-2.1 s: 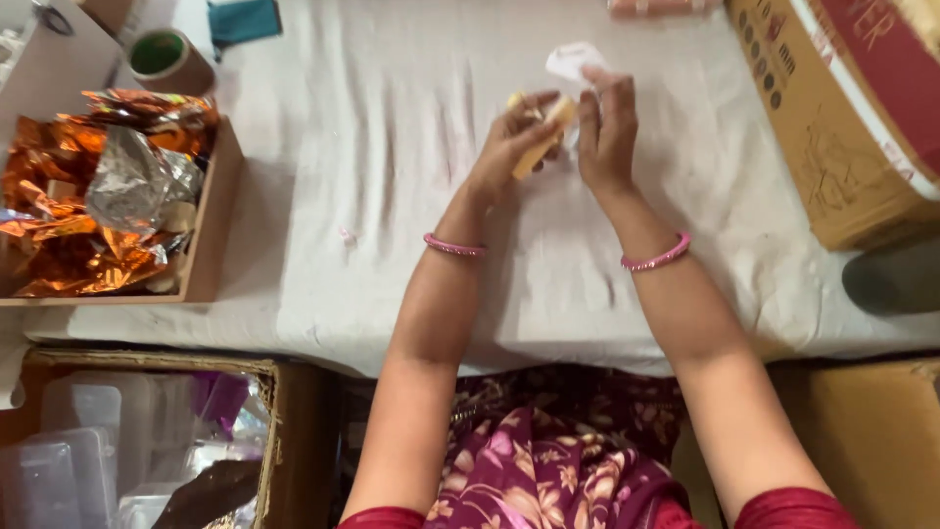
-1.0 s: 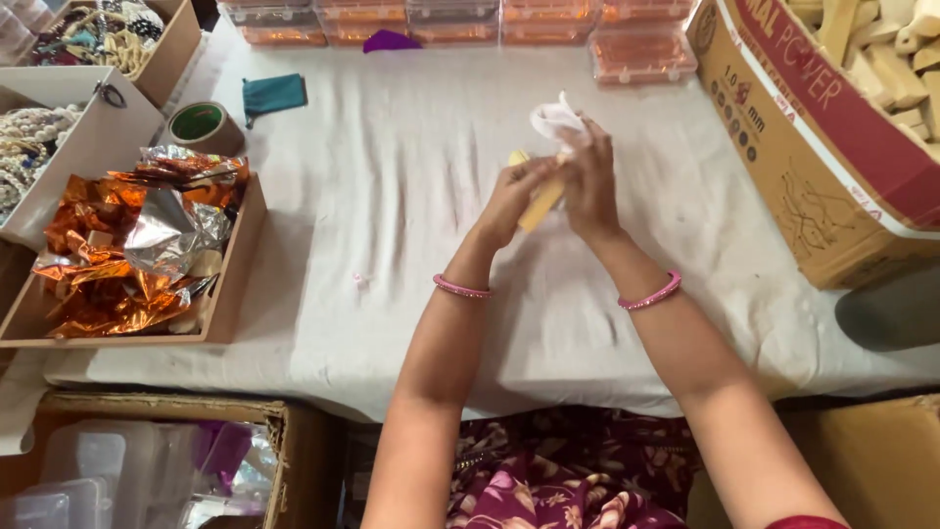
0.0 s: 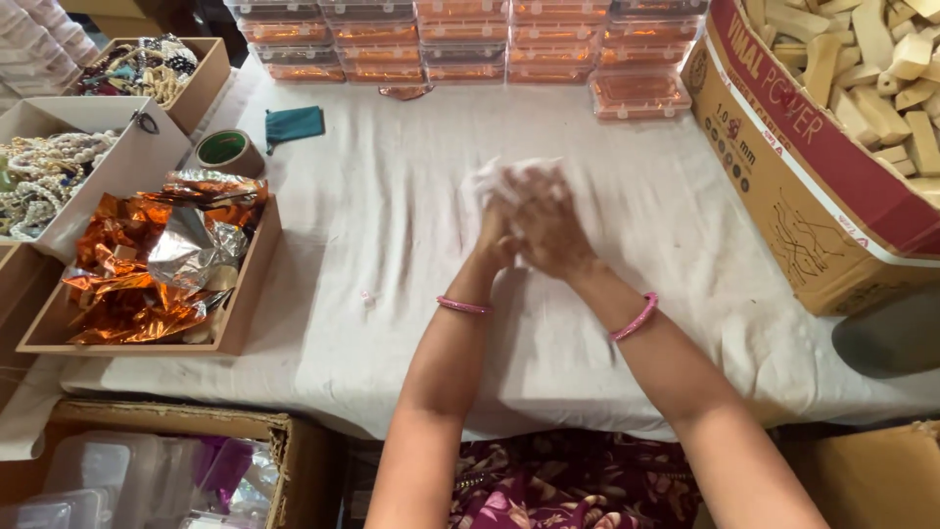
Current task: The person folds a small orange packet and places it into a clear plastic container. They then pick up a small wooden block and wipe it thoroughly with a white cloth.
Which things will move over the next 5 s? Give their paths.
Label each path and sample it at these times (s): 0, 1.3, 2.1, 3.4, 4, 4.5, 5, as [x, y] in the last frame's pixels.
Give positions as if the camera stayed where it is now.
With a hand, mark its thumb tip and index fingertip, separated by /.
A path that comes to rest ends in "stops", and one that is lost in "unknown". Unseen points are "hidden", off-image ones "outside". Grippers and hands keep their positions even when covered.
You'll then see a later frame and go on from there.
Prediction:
small wooden block: hidden [513, 200] [511, 204] [524, 209] [462, 197] [487, 203] [513, 210]
white cloth: [507, 181] [528, 165] [536, 208] [547, 237] [538, 288] [497, 171] [519, 163]
left hand: [541, 220]/[545, 190] [496, 173]/[530, 167] [528, 194]/[536, 181] [527, 188]/[530, 181] [427, 184]/[453, 170] [488, 180]/[515, 176] [502, 175]/[523, 168]
right hand: [502, 235]/[503, 188] [526, 208]/[534, 160] [541, 197]/[541, 164] [551, 194]/[558, 159] [521, 293]/[499, 265] [508, 223]/[498, 189] [522, 203]/[514, 178]

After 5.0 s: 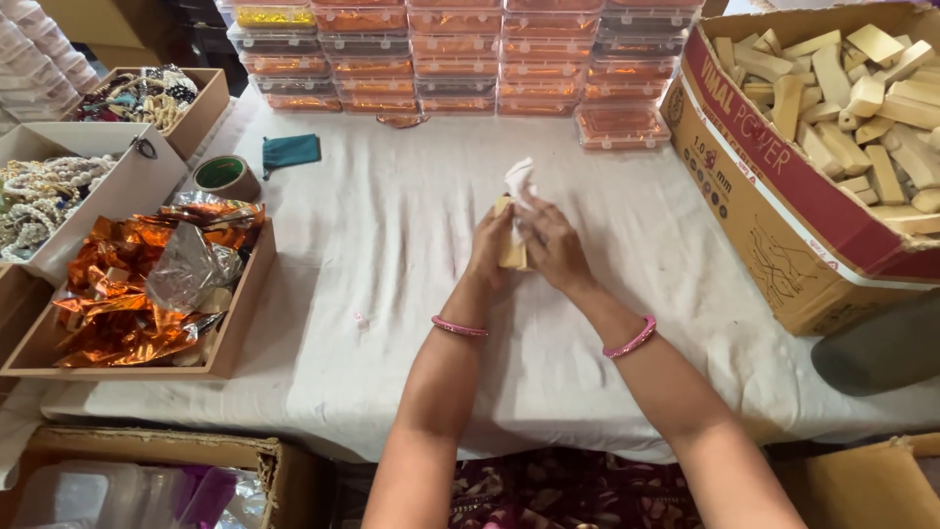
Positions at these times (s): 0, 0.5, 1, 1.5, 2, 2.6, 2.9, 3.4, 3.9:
small wooden block: [511, 235] [502, 232] [487, 226] [473, 221] [501, 228] [476, 223] [480, 222] [488, 220] [523, 235]
white cloth: [521, 191] [518, 213] [502, 196] [497, 242] [521, 190] [521, 237] [586, 224] [594, 224] [594, 224]
left hand: [501, 202]/[521, 195] [503, 202]/[505, 196] [463, 198]/[516, 199] [477, 198]/[482, 201] [478, 196]/[523, 194] [493, 207]/[472, 191] [487, 204]/[472, 186] [461, 203]/[496, 199] [515, 241]/[511, 202]
right hand: [522, 229]/[515, 205] [517, 238]/[508, 223] [496, 251]/[499, 213] [505, 273]/[488, 244] [508, 247]/[515, 204] [528, 249]/[522, 248] [517, 234]/[516, 209] [500, 256]/[498, 239] [533, 243]/[535, 224]

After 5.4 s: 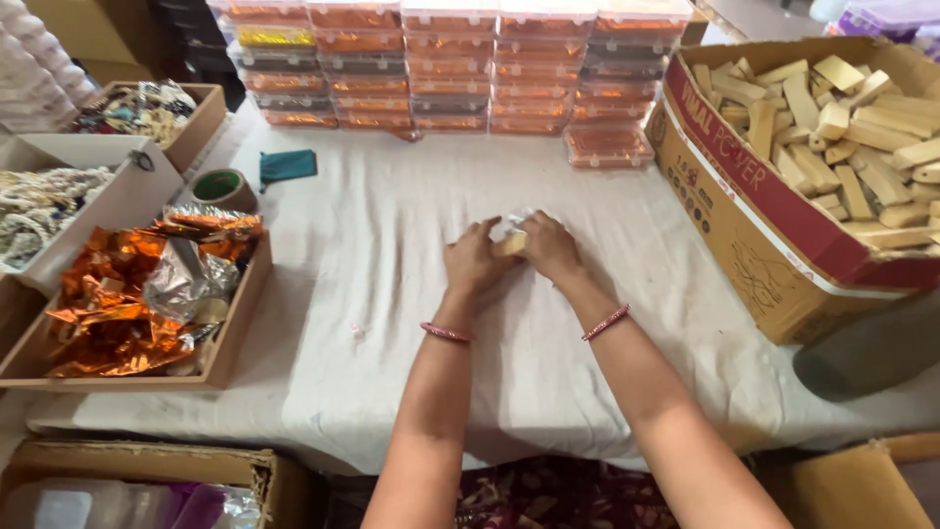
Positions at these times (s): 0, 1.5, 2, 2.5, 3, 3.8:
small wooden block: [510, 244] hidden [456, 216] [502, 232] hidden hidden
white cloth: [521, 222] [494, 200] [464, 242] [521, 233] [518, 235] [502, 216]
left hand: [521, 257]/[496, 215] [477, 215]/[495, 207] [447, 210]/[462, 198] [510, 230]/[507, 214] [513, 245]/[513, 231] [511, 224]/[520, 210]
right hand: [523, 234]/[518, 228] [471, 265]/[478, 216] [465, 282]/[460, 230] [525, 219]/[522, 205] [526, 220]/[520, 207] [500, 230]/[515, 198]

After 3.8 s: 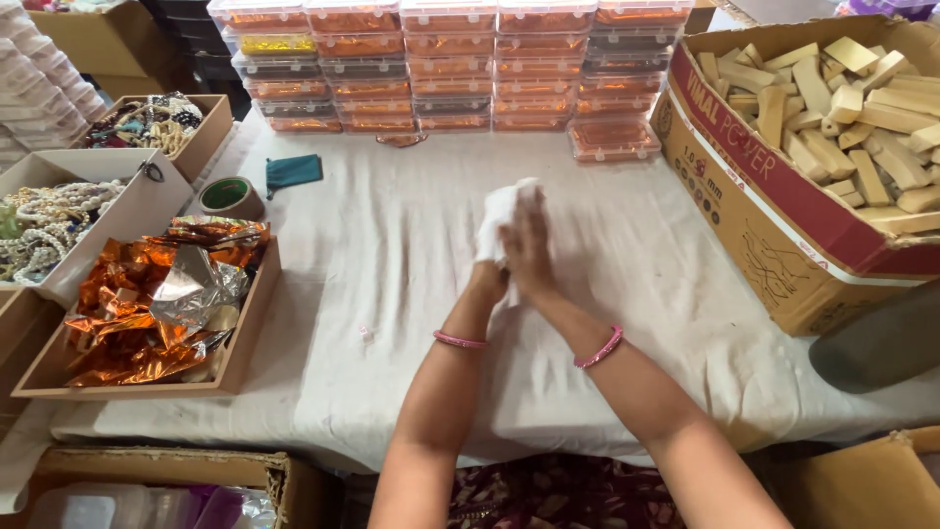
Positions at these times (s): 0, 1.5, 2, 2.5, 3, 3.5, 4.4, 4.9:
small wooden block: hidden [494, 238] [512, 250] [529, 238] [546, 227] [540, 230] [528, 236] [513, 243]
white cloth: [502, 217] [530, 252] [530, 193] [508, 189] [536, 233] [547, 200] [546, 224] [529, 218]
left hand: [514, 224]/[523, 210] [509, 244]/[480, 210] [506, 218]/[517, 207] [501, 215]/[507, 203] [536, 224]/[542, 214] [519, 223]/[531, 210] [529, 241]/[512, 214] [521, 250]/[491, 217]
right hand: [502, 231]/[516, 198] [515, 233]/[515, 223] [504, 233]/[510, 195] [504, 231]/[501, 202] [564, 206]/[550, 201] [519, 223]/[541, 195] [551, 236]/[542, 217] [518, 235]/[528, 225]

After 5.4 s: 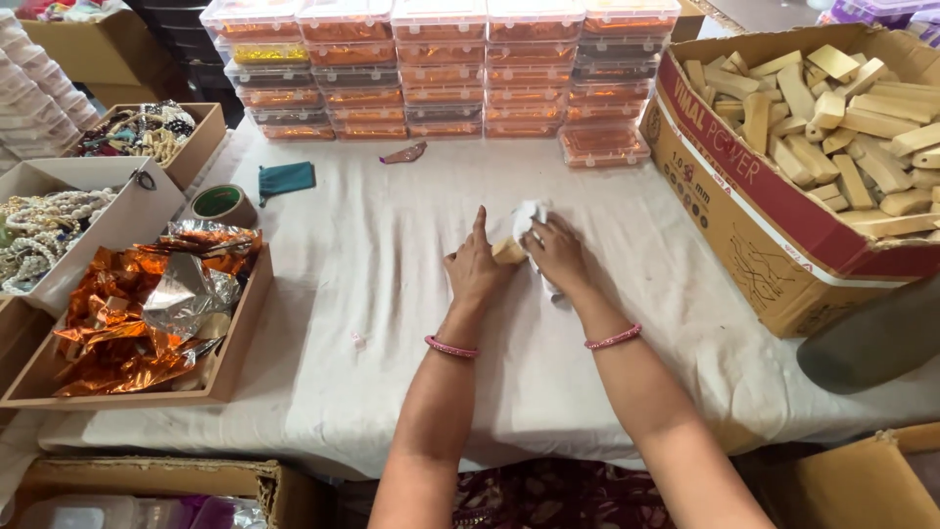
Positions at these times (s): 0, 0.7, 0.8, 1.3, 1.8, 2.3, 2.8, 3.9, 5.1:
small wooden block: [508, 251] hidden hidden hidden [467, 222] [494, 233] [522, 245] [501, 225] [484, 230]
white cloth: [532, 225] [476, 225] [478, 210] [510, 213] [493, 229] [525, 236] [529, 254] [486, 254] [488, 252]
left hand: [520, 264]/[477, 207] [505, 234]/[501, 216] [506, 235]/[511, 223] [524, 262]/[503, 220] [477, 218]/[456, 209] [522, 235]/[527, 224] [531, 261]/[534, 235] [486, 222]/[494, 217] [480, 226]/[487, 218]
right hand: [520, 241]/[525, 230] [468, 275]/[466, 240] [481, 261]/[479, 228] [520, 231]/[521, 224] [497, 236]/[497, 224] [532, 215]/[533, 211] [540, 206]/[515, 222] [491, 249]/[497, 232] [504, 250]/[493, 239]

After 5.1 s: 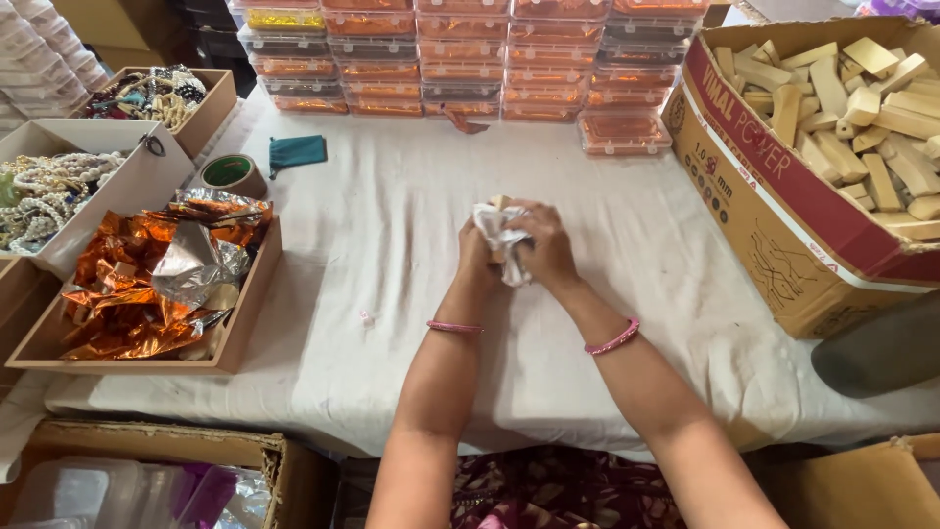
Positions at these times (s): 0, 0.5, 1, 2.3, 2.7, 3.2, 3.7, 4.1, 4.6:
small wooden block: [498, 217] [515, 242] [509, 236] [473, 211] [518, 244] [488, 221] [523, 221] [525, 227] [524, 231]
white cloth: [502, 240] [520, 196] [518, 185] [495, 227] [520, 201] [481, 233] [527, 195] [528, 207] [528, 205]
left hand: [493, 213]/[501, 205] [502, 210]/[516, 207] [495, 211]/[515, 204] [473, 195]/[466, 194] [504, 208]/[520, 208] [468, 200]/[488, 198] [529, 220]/[527, 199] [534, 232]/[531, 210] [530, 234]/[526, 212]
right hand: [518, 238]/[508, 226] [527, 220]/[519, 204] [525, 223]/[518, 203] [507, 243]/[498, 221] [521, 220]/[522, 184] [500, 247]/[489, 237] [541, 204]/[541, 192] [536, 205]/[537, 201] [529, 211]/[533, 201]

